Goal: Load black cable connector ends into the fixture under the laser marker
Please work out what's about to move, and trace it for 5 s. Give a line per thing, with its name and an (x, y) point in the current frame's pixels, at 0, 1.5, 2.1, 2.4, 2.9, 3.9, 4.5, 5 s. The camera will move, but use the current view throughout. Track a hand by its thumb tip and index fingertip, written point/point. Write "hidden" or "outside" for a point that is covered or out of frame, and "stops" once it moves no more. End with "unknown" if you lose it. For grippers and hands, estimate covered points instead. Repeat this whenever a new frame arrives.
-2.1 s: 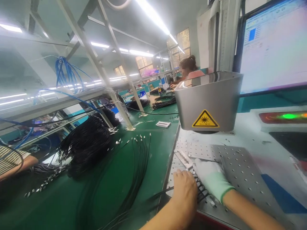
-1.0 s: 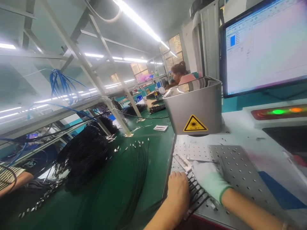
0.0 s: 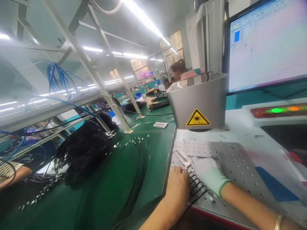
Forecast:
bunch of black cables with metal connectors: (196, 188) (197, 188) (199, 186) (188, 186) (188, 186) (190, 182) (188, 181) (186, 181)
left hand: (185, 180)/(186, 179) (190, 184)/(192, 182) (192, 183)/(198, 175) (176, 154)/(178, 153) (180, 150)/(181, 149) (201, 200)/(199, 196) (200, 205)/(202, 193) (200, 199)/(204, 193)

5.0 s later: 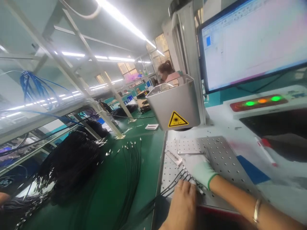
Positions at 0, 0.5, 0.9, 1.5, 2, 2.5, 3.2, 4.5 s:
bunch of black cables with metal connectors: (178, 180) (180, 188) (180, 188) (180, 188) (186, 187) (189, 187) (191, 190) (194, 173)
slotted metal fixture cover: (174, 158) (175, 157) (177, 157) (184, 164) (191, 171) (188, 171) (190, 171) (191, 158)
metal connector fixture base: (196, 184) (196, 184) (196, 184) (196, 184) (196, 184) (192, 178) (191, 179) (192, 162)
left hand: (192, 196)/(196, 189) (164, 158)/(167, 156) (171, 154)/(171, 151) (177, 149)/(176, 145) (181, 190)/(181, 190) (183, 187)/(182, 186) (185, 191)/(188, 187) (189, 192)/(193, 183)
right hand: (185, 159)/(188, 162) (197, 161)/(197, 167) (202, 191)/(204, 177) (209, 191)/(213, 174) (199, 178)/(194, 169) (193, 174)/(186, 168) (192, 176)/(186, 168) (215, 164)/(201, 160)

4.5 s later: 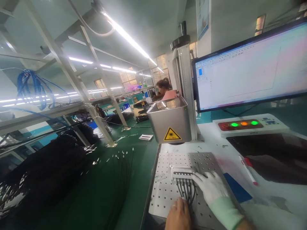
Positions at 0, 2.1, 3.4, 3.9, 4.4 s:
red and white marker pen: (248, 171) hidden hidden (191, 163) (201, 166)

